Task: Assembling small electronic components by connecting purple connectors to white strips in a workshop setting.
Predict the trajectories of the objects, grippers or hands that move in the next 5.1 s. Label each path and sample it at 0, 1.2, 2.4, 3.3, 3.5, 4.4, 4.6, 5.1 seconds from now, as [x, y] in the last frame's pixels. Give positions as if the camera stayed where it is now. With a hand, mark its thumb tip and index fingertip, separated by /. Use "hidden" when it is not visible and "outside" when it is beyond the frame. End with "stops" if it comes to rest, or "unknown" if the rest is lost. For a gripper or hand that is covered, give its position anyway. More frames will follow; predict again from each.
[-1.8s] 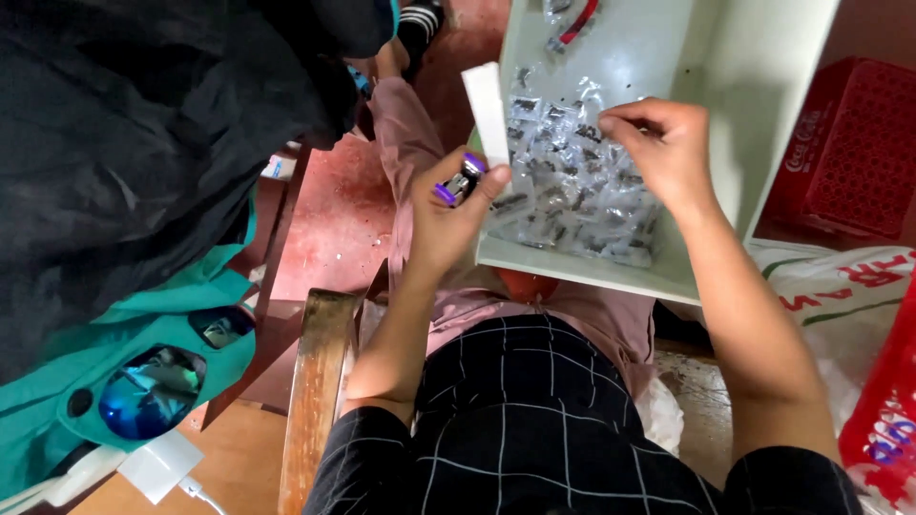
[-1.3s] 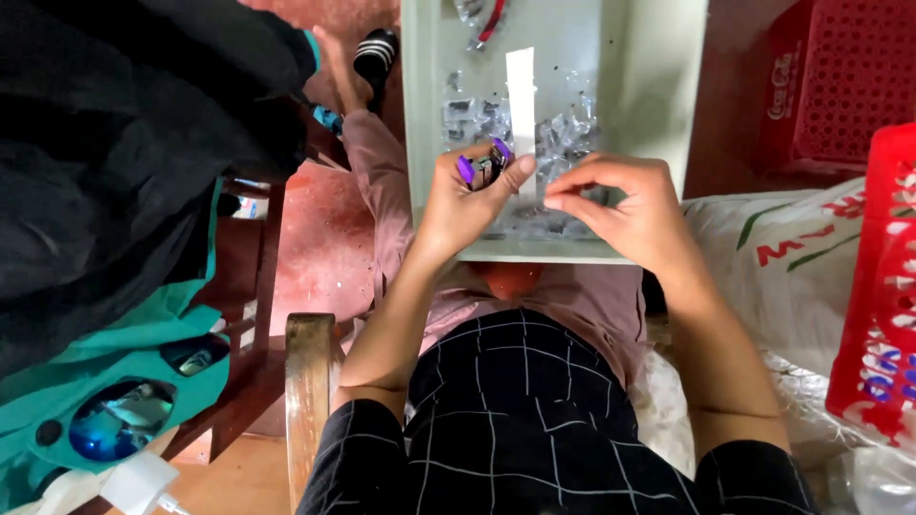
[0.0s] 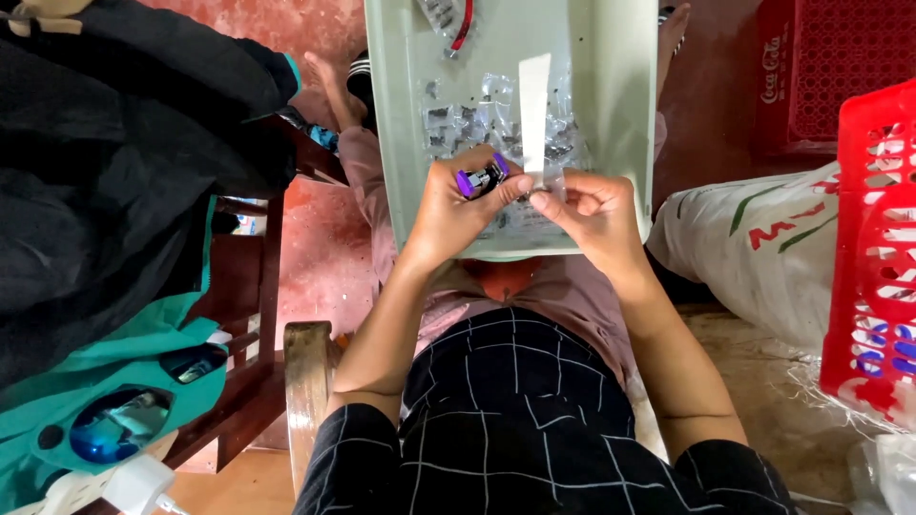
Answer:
small purple stapler: [482, 177] [481, 158] [523, 191] [483, 145] [428, 154] [253, 203] [267, 197] [374, 175]
white card strip with stapled sachets: [537, 150] [549, 143] [546, 166] [507, 128] [472, 144] [295, 168] [308, 166] [417, 144]
left hand: [535, 183]/[524, 181] [524, 183]/[517, 157] [544, 213]/[542, 172] [509, 164]/[488, 121] [487, 152]/[464, 138] [282, 164]/[286, 174] [298, 162]/[301, 174] [414, 162]/[403, 164]
right hand: [533, 197]/[534, 190] [544, 190]/[546, 177] [547, 197]/[555, 189] [521, 172]/[535, 129] [485, 169]/[501, 117] [474, 120]/[470, 96] [479, 102]/[474, 105] [455, 128]/[450, 111]

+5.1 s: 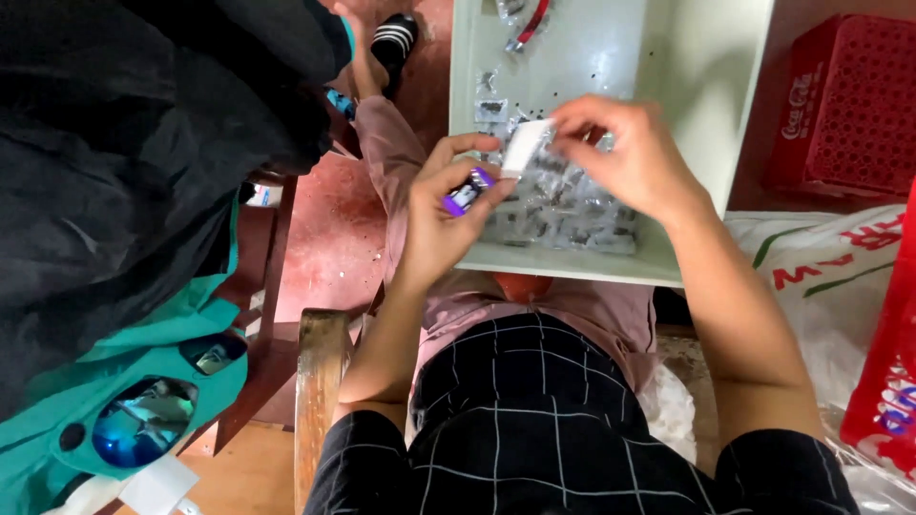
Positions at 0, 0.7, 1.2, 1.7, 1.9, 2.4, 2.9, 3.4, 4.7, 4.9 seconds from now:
small purple stapler: [467, 190] [558, 194] [588, 198] [582, 202] [584, 205] [559, 203] [594, 193] [613, 217] [479, 249] [448, 256]
white card strip with stapled sachets: [521, 164] [609, 183] [622, 189] [612, 190] [619, 191] [628, 191] [632, 185] [632, 208] [524, 254] [505, 261]
small clear sachet of dark bits: [550, 146] [650, 224] [633, 228] [620, 227] [621, 224] [620, 221] [624, 204] hidden hidden hidden
left hand: [514, 183]/[501, 183] [612, 199]/[600, 209] [652, 207]/[618, 221] [631, 204]/[600, 209] [634, 209]/[611, 210] [615, 202]/[607, 202] [608, 229]/[609, 167] [626, 238]/[625, 206] [528, 260]/[509, 255] [504, 274]/[489, 267]
right hand: [548, 145]/[547, 127] [668, 220]/[669, 218] [614, 235]/[630, 206] [608, 235]/[623, 228] [614, 221]/[620, 221] [615, 217]/[619, 210] [628, 212]/[638, 205] [629, 220]/[636, 217] [585, 188]/[591, 161] [551, 148]/[553, 129]

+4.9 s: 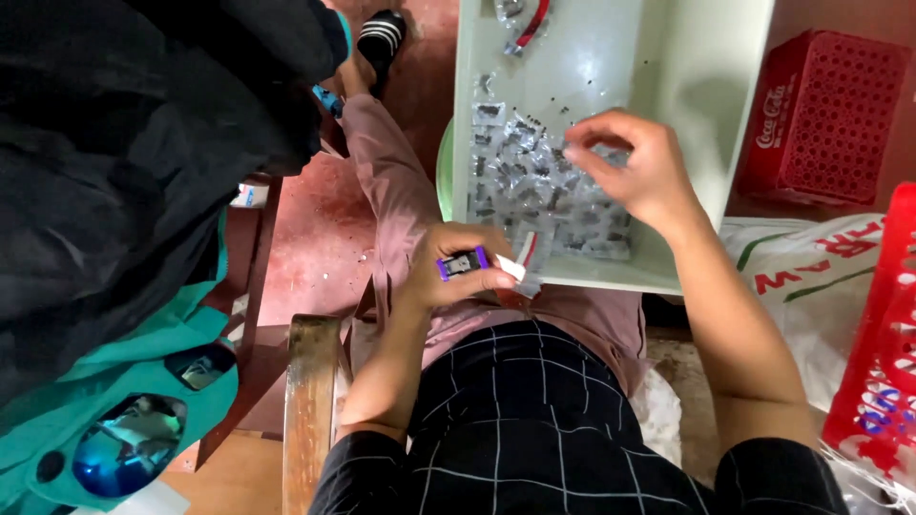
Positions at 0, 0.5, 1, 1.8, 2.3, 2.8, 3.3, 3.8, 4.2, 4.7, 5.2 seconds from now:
small purple stapler: [462, 263] [493, 280] [496, 275] [504, 258] [540, 240] [558, 211] [556, 205] [572, 218] [573, 219] [579, 222] [598, 224]
white card strip with stapled sachets: [521, 269] [520, 285] [528, 282] [542, 253] [588, 218] [608, 197] [602, 205] [614, 215] [607, 220] [631, 218] [629, 217]
small clear sachet of dark bits: [490, 113] [495, 112] [494, 115] [511, 112] [581, 219] [619, 193] [615, 257] [601, 252] [602, 250] [614, 242] [611, 240]
left hand: [520, 282]/[504, 275] [522, 298]/[526, 289] [527, 286]/[514, 285] [536, 269]/[527, 266] [592, 241]/[578, 237] [613, 214]/[595, 220] [607, 207]/[589, 221] [623, 230]/[602, 236] [615, 228]/[587, 230] [634, 239]/[618, 227] [637, 235]/[613, 236]
right hand: [563, 155]/[566, 136] [492, 123]/[491, 104] [489, 134]/[491, 97] [524, 105]/[521, 97] [581, 216]/[566, 191] [653, 193]/[653, 183] [641, 254]/[646, 246] [605, 250]/[622, 212] [585, 273]/[599, 246] [619, 244]/[621, 244] [619, 248]/[621, 237]

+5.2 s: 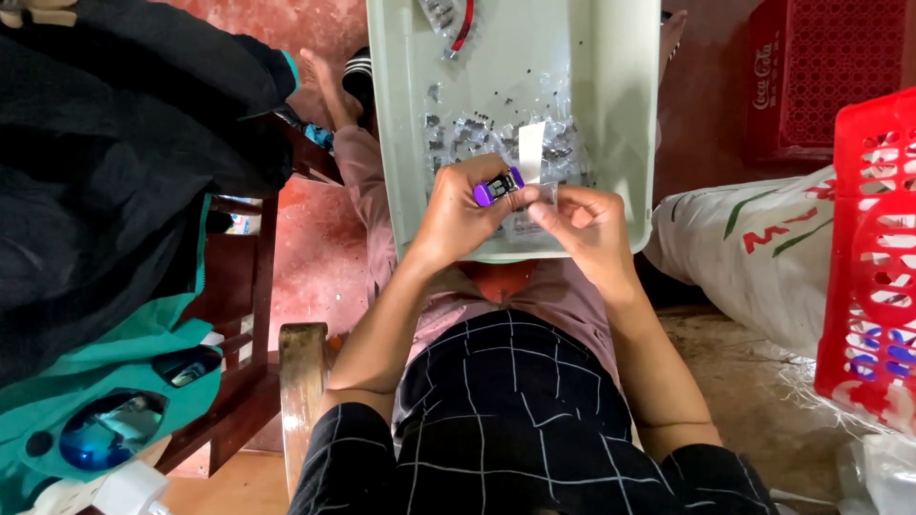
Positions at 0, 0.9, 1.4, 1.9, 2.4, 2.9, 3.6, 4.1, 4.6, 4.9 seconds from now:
small purple stapler: [498, 187] [483, 178] [527, 197] [526, 195] [503, 176] [462, 136] [466, 142] stops
white card strip with stapled sachets: [532, 177] [548, 177] [546, 174] [540, 183] [584, 126] [522, 121] [519, 116] [520, 125] [526, 128] [526, 130]
left hand: [536, 192]/[515, 196] [528, 192]/[519, 170] [532, 212]/[542, 173] [530, 204]/[538, 183] [543, 190]/[526, 172] [500, 118]/[500, 123] [506, 124]/[496, 134] [507, 124]/[495, 137] stops
right hand: [535, 211]/[537, 200] [534, 200]/[539, 190] [542, 201]/[547, 196] [533, 204]/[544, 181] [541, 163]/[622, 109] [362, 420]/[347, 424] [353, 434]/[346, 422] [347, 428]/[355, 420] [345, 410]/[345, 425] [351, 427]/[355, 424]

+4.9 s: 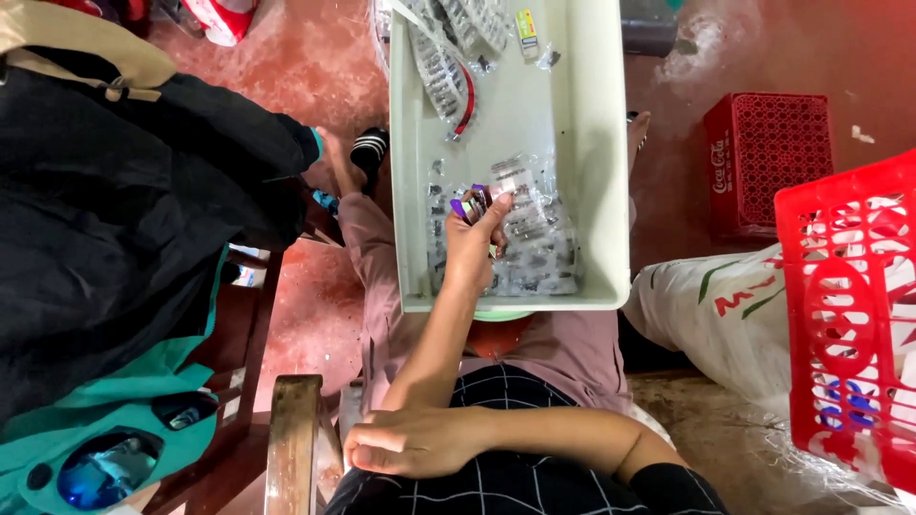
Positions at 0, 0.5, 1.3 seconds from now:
small purple stapler: [472, 209] [460, 182] [486, 223]
white card strip with stapled sachets: [521, 199] [516, 155] [532, 198]
left hand: [506, 195]/[497, 209] [506, 172]/[491, 179] [530, 238]/[520, 210]
right hand: [358, 460]/[356, 465] [526, 233]/[558, 187] [547, 184]/[533, 184]

